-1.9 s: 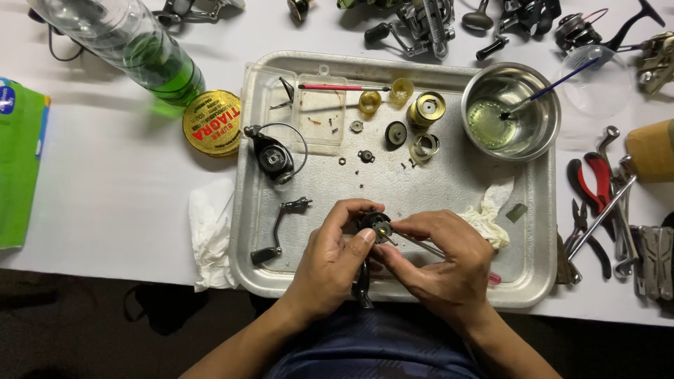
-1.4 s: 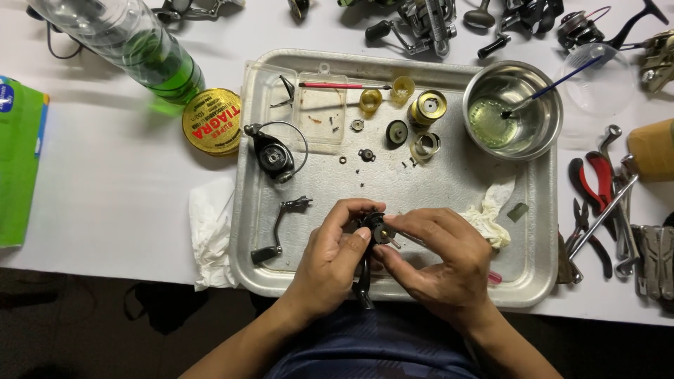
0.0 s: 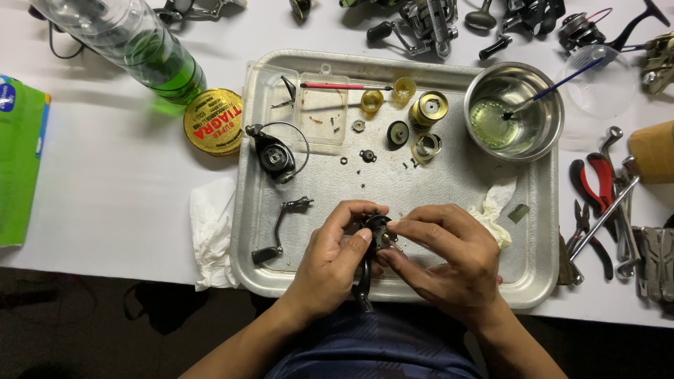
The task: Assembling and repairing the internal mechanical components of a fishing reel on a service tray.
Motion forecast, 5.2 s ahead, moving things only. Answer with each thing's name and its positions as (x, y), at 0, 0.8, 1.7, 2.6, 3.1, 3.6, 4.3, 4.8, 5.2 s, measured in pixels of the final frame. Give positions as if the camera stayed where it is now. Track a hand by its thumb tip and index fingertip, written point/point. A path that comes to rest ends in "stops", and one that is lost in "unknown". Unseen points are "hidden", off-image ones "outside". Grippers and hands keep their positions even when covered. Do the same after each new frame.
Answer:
black fishing reel body with shaft: (375, 231) (375, 231) (376, 233) (378, 234) (379, 232) (378, 231) (374, 231) (371, 234) (358, 230)
left hand: (367, 231)/(382, 212) (372, 232)/(385, 214) (374, 236)/(387, 216) (377, 242)/(386, 213) (372, 236)/(386, 211) (369, 234)/(382, 209) (380, 250)/(383, 211) (367, 247)/(379, 216) (355, 245)/(364, 209)
right hand: (385, 243)/(392, 224) (384, 245)/(390, 223) (390, 246)/(390, 226) (382, 250)/(399, 230) (384, 243)/(398, 229) (382, 242)/(398, 231) (382, 241)/(395, 235) (378, 247)/(391, 241) (434, 238)/(445, 231)

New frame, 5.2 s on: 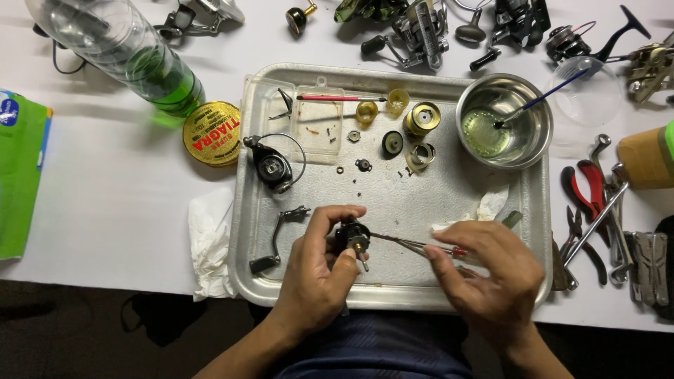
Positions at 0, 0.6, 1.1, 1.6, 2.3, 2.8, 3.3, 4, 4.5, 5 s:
black fishing reel body with shaft: (353, 237) (334, 226) (337, 227) (342, 228) (343, 228) (347, 227) (353, 231) stops
tiny dark screw: (400, 174) (400, 174) (398, 173) (397, 173) hidden hidden (357, 242) hidden hidden hidden
left hand: (350, 252)/(358, 216) (333, 248)/(334, 203) (338, 249)/(337, 203) (344, 251)/(342, 208) (347, 251)/(345, 205) (348, 252)/(348, 206) (353, 254)/(355, 213) (357, 254)/(357, 211) (361, 251)/(358, 220) (359, 247)/(357, 212)
right hand: (427, 244)/(438, 237) (424, 187)/(426, 185) (401, 174)/(414, 172) (408, 179)/(414, 170) (399, 165)/(409, 163) (404, 163)/(408, 166) (370, 237)/(368, 237) (366, 237)/(368, 233) (368, 239)/(367, 236) (423, 208)/(415, 185)

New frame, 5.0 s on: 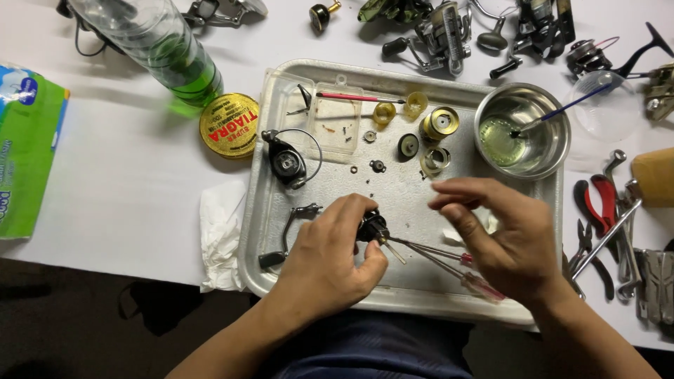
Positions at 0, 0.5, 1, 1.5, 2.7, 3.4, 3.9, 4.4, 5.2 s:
black fishing reel body with shaft: (371, 226) (344, 212) (346, 213) (354, 213) stops
long dark-shafted screwdriver with red handle: (442, 254) (434, 249) (433, 251) (447, 255) (444, 267) stops
left hand: (375, 246)/(373, 210) (346, 229)/(343, 195) (350, 232)/(346, 197) (357, 233)/(351, 197) (362, 234)/(356, 194) (364, 235)/(358, 194) (363, 234)/(356, 196) (363, 230)/(353, 195) (362, 233)/(351, 190)
right hand: (444, 210)/(437, 186) (491, 280)/(494, 272) (482, 277)/(487, 266) (484, 274)/(491, 262) (492, 303)/(495, 295) (494, 307)/(499, 295) (486, 309)/(505, 308) (497, 308)/(495, 290) (480, 297)/(490, 277)

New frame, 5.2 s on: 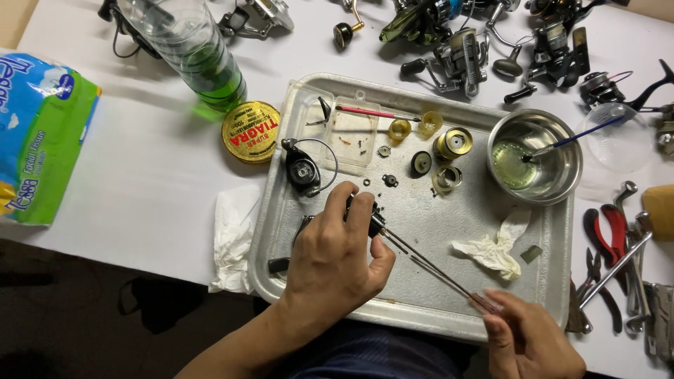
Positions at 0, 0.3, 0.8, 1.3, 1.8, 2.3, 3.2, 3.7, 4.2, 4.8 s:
black fishing reel body with shaft: (373, 220) (374, 220) (376, 219) (375, 217) (356, 204) (371, 222) (398, 235) stops
long dark-shafted screwdriver with red handle: (454, 283) (462, 286) (462, 282) (461, 282) (476, 261) (447, 202) (451, 178) (437, 199) (429, 214) (431, 211)
tiny dark screw: (433, 191) (433, 191) (433, 191) (433, 191) (433, 191) hidden hidden (422, 240) (420, 243) hidden
left hand: (375, 242)/(368, 199) (377, 242)/(372, 197) (378, 241)/(372, 197) (376, 239)/(371, 193) (360, 223)/(351, 185) (366, 228)/(378, 204) (398, 244)/(406, 215) (405, 248)/(409, 216) (411, 252)/(407, 215) (412, 253)/(403, 212)
right hand: (487, 316)/(497, 297) (489, 311)/(508, 303) (489, 303)/(505, 304) (497, 308)/(501, 301) (513, 308)/(506, 291) (467, 217)/(469, 208) (437, 221)/(437, 222) (423, 240)/(421, 238) (422, 246)/(420, 243) (422, 244)/(419, 238)

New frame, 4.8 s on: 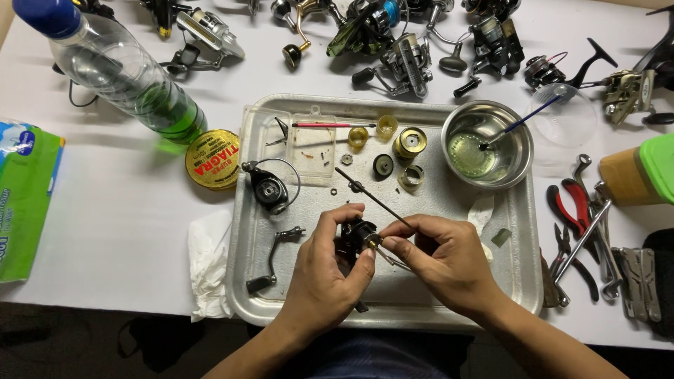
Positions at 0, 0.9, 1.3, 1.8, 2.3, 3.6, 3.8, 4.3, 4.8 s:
black fishing reel body with shaft: (359, 236) (343, 230) (340, 227) (340, 229) (339, 230) (341, 230) stops
long dark-shafted screwdriver with red handle: (389, 210) (445, 223) (453, 269) (445, 269) (442, 271) (441, 267) (443, 265) (443, 272) (441, 271)
left hand: (372, 252)/(360, 215) (356, 248)/(340, 211) (352, 245)/(336, 210) (352, 247)/(337, 211) (351, 247)/(336, 215) (350, 250)/(335, 218) stops
right hand: (384, 242)/(381, 237) (474, 258)/(470, 235) (490, 284)/(491, 280) (481, 284)/(481, 279) (480, 287)/(481, 278) (483, 287)/(474, 282) (475, 287)/(486, 276) (483, 283)/(472, 292) (479, 291)/(473, 290)

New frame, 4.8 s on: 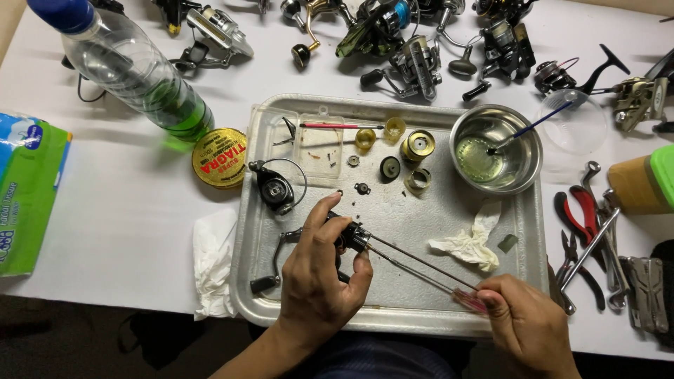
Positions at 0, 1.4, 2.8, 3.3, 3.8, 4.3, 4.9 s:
black fishing reel body with shaft: (353, 236) (359, 237) (374, 235) (376, 233) (373, 235) (363, 232) (359, 229)
long dark-shafted screwdriver with red handle: (448, 275) (393, 184) (447, 206) (450, 206) (449, 214) (504, 209) (486, 265)
left hand: (355, 254)/(346, 222) (372, 253)/(357, 217) (381, 251)/(374, 224) (383, 249)/(375, 224) (393, 254)/(374, 219) (383, 252)/(362, 216) (378, 249)/(358, 213)
right hand: (487, 295)/(480, 294) (405, 191)/(413, 189) (403, 246)/(402, 237) (400, 247)/(403, 242) (397, 249)/(399, 246) (498, 250)/(479, 217) (530, 266)/(521, 257)

